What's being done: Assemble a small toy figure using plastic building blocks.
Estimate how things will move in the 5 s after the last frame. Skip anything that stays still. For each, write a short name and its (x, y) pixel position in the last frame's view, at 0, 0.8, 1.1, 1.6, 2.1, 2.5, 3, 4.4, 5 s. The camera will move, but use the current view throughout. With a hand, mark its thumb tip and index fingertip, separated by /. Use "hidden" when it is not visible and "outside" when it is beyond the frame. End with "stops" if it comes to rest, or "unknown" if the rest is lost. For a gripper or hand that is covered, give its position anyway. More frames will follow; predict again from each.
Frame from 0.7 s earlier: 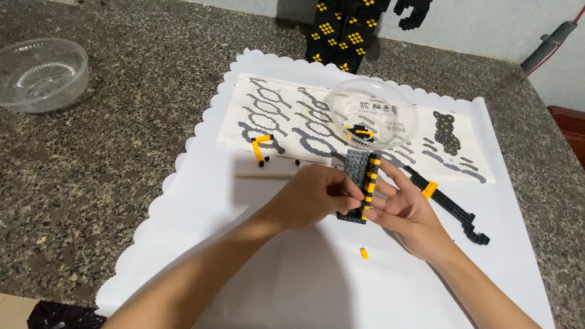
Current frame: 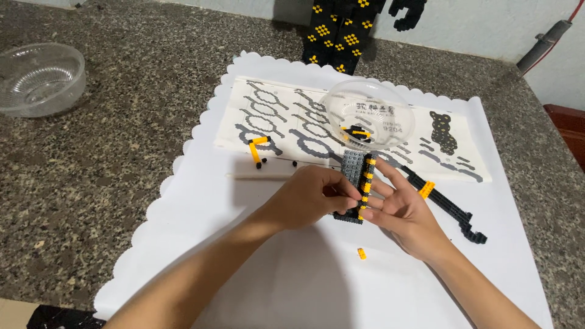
left hand: (351, 202)/(353, 201) (347, 204)/(351, 201) (348, 204)/(351, 203) (349, 203)/(353, 204) (347, 202)/(351, 204) (346, 202)/(350, 206) (348, 201)/(350, 205) (330, 157)/(331, 152) (353, 199)/(354, 194)
right hand: (365, 218)/(368, 158) (364, 219)/(367, 159) (363, 220)/(366, 161) (361, 218)/(365, 159) (361, 217)/(365, 159) (361, 217)/(365, 160) (361, 218)/(366, 163) (368, 214)/(365, 166) (369, 208)/(364, 171)

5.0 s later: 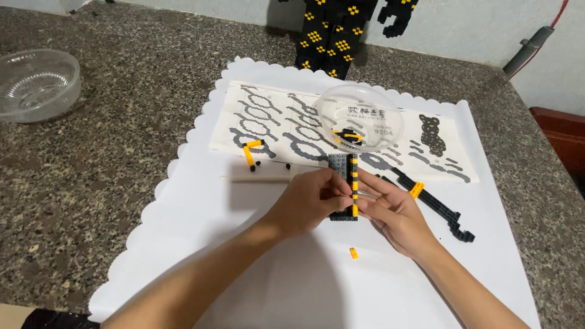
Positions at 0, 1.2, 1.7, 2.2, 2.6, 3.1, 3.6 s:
grey, black and yellow block assembly: (344, 186) (345, 186) (348, 186) (351, 183) (354, 184) (355, 180) (366, 174)
left hand: (344, 199)/(345, 194) (319, 181)/(325, 181) (336, 182)/(334, 175) (335, 182)/(336, 175) (315, 166)/(319, 163) (325, 185)/(329, 181) (339, 190)/(341, 185)
right hand: (360, 208)/(355, 172) (361, 208)/(358, 173) (366, 208)/(362, 175) (366, 203)/(362, 171) (366, 199)/(363, 170) (369, 199)/(367, 168) (372, 194)/(371, 167)

